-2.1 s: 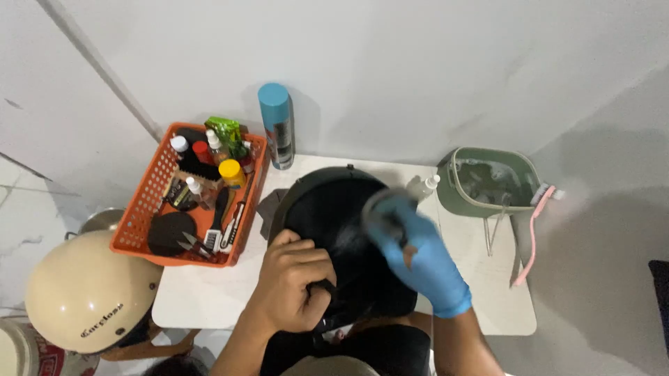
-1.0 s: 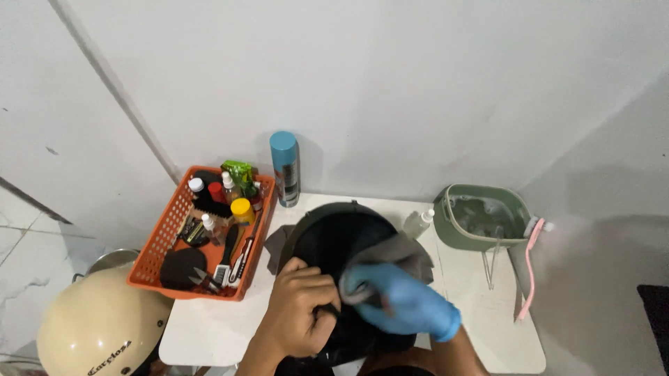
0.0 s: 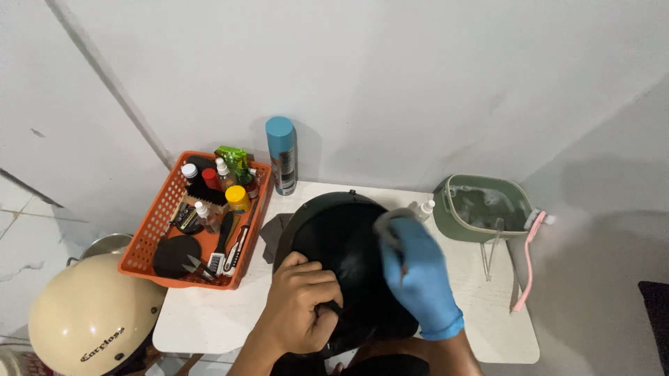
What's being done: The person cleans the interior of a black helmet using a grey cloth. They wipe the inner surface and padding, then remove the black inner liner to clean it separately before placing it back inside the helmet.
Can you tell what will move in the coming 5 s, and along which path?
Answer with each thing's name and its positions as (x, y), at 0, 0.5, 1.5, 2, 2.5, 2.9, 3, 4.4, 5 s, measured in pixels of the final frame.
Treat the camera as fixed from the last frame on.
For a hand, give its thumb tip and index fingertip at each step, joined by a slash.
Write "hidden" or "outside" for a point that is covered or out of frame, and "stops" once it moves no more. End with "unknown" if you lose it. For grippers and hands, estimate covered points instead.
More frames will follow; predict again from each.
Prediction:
grey cloth: (393, 228) (382, 249) (379, 225) (380, 229) (375, 254) (384, 227) (375, 248) (372, 231) (380, 247)
left hand: (327, 309)/(332, 314) (326, 310)/(330, 315) (320, 301)/(325, 310) (316, 302)/(319, 313) (319, 303)/(320, 314) (323, 312)/(327, 322) (327, 312)/(328, 318) (336, 303)/(340, 306) (342, 313)/(343, 318)
right hand: (388, 238)/(383, 235) (366, 277)/(362, 257) (351, 258)/(362, 222) (369, 245)/(371, 228) (360, 292)/(351, 273) (378, 264)/(370, 235) (371, 267)/(362, 232) (360, 254)/(358, 236) (358, 277)/(365, 286)

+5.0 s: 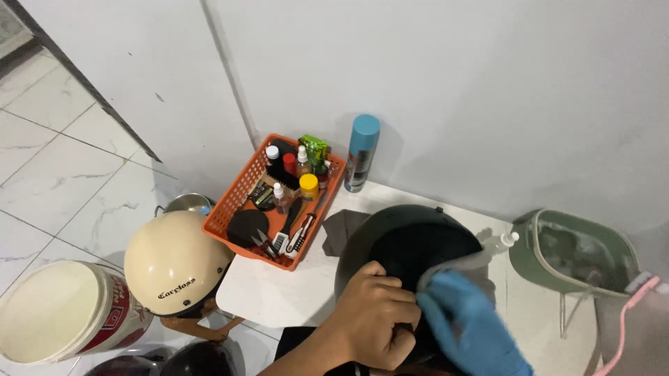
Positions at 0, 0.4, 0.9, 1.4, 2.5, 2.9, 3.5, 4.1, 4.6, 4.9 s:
black helmet: (410, 282) (417, 284) (421, 289) (423, 287) (428, 287) (426, 284) (419, 283) stops
grey cloth: (454, 272) (466, 274) (486, 277) (491, 275) (548, 295) (518, 264) (505, 270) (541, 314) (550, 334) (550, 334)
left hand: (404, 330)/(403, 335) (414, 334)/(412, 337) (414, 337)/(411, 343) (409, 332)/(408, 337) (404, 334)/(404, 337) (404, 331)/(403, 334) (398, 328)/(398, 330) (383, 332)/(389, 334) (378, 329)/(387, 333) (375, 330)/(386, 332)
right hand: (423, 295)/(428, 307) (444, 287)/(436, 258) (462, 279)/(459, 269) (446, 282)/(436, 277) (530, 278)/(518, 269) (479, 299)/(495, 277) (450, 304)/(436, 296) (558, 330)/(542, 328) (543, 315)/(554, 306) (522, 307)/(545, 290)

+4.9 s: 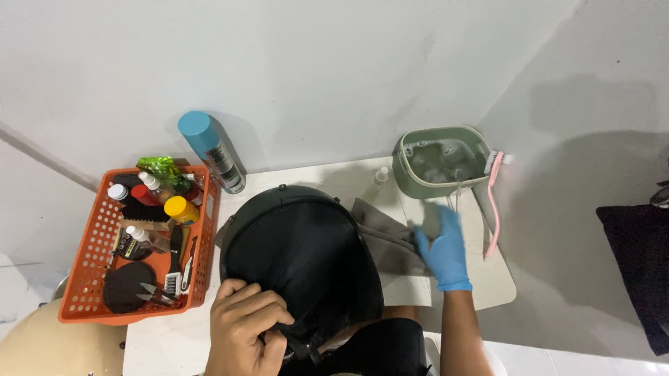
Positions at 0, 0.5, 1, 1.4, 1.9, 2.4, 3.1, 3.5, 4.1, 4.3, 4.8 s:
black helmet: (299, 267) (300, 269) (301, 273) (294, 269) (296, 268) (296, 269) (294, 273) stops
clear toothbrush: (458, 194) (467, 171) (458, 176) (452, 180) (325, 240) (310, 263) (332, 238) (320, 250) (337, 229) (325, 255) (314, 269)
right hand: (419, 226)/(431, 203) (465, 181)/(464, 184) (451, 164)/(450, 169) (467, 185)/(454, 182) (359, 242)/(348, 235) (352, 250)/(341, 246) (363, 241)/(354, 238) (353, 248)/(345, 246) (362, 238)/(360, 235) (355, 255)/(346, 251) (350, 251)/(346, 244)

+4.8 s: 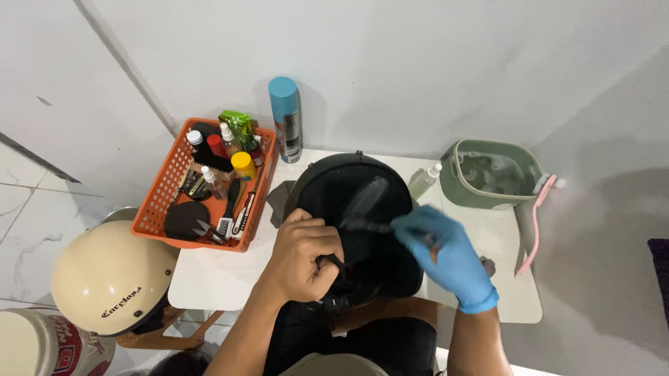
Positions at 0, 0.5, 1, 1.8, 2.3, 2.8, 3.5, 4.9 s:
black helmet: (352, 230) (351, 229) (349, 230) (351, 234) (344, 218) (352, 218) (348, 227) (352, 227)
clear toothbrush: (373, 227) (372, 227) (381, 218) (375, 224) (387, 210) (396, 203) (388, 219) (500, 178)
left hand: (330, 262)/(334, 273) (327, 260)/(331, 273) (326, 256)/(326, 270) (325, 257)/(331, 267) (325, 262)/(324, 267) (326, 251)/(331, 256) (320, 254)/(328, 259) (320, 254)/(328, 261)
right hand: (401, 224)/(399, 217) (401, 223)/(400, 219) (404, 217)/(404, 213) (403, 220)/(403, 211) (422, 219)/(417, 214) (415, 214)/(408, 209) (429, 229)/(417, 222) (513, 196)/(500, 197)

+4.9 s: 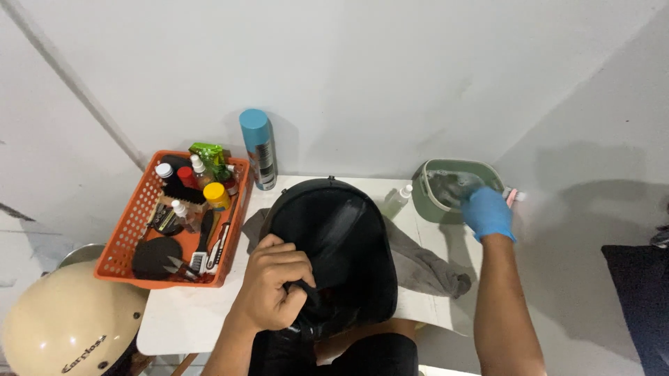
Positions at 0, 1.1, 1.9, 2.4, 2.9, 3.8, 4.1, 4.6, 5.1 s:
clear toothbrush: (467, 193) (383, 216) (367, 203) (368, 205) (374, 214) (392, 229) (385, 235) (450, 205) (428, 210)
right hand: (481, 210)/(470, 211) (400, 230)/(396, 229) (386, 219)/(382, 213) (388, 218)/(374, 209) (394, 226)/(393, 228) (413, 238)/(406, 234) (415, 235)/(408, 235) (448, 211)/(445, 205) (455, 190)/(457, 192)

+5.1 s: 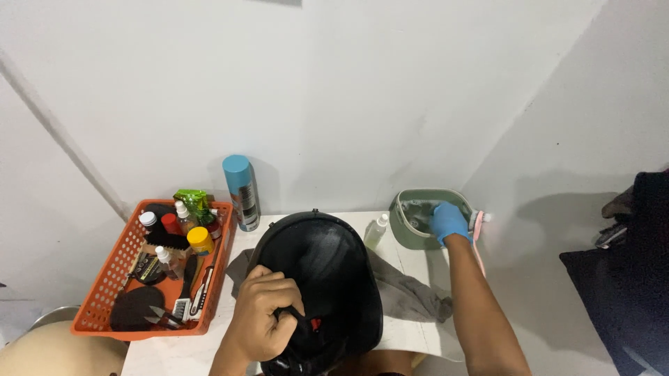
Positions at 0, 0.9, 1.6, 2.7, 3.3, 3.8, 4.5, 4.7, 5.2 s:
grey cloth: (410, 294) (410, 294) (410, 294) (410, 294) (410, 294) (422, 284) (348, 243) (352, 268) (343, 251)
clear toothbrush: (396, 232) (351, 251) (360, 255) (430, 237) (433, 258) stops
left hand: (290, 314)/(298, 322) (289, 320)/(298, 327) (289, 320)/(298, 326) (288, 321)/(294, 329) (290, 320)/(297, 328) (292, 321)/(299, 328) (296, 323)/(297, 331) (299, 322)/(298, 327) (296, 326)/(298, 333)
right hand: (431, 219)/(433, 220) (385, 261)/(377, 261) (368, 257)/(367, 256) (420, 246)/(416, 243) (439, 286)/(462, 271) (447, 284)/(453, 261) (339, 267)/(329, 249) (331, 298)/(324, 283) (343, 268)/(343, 269)

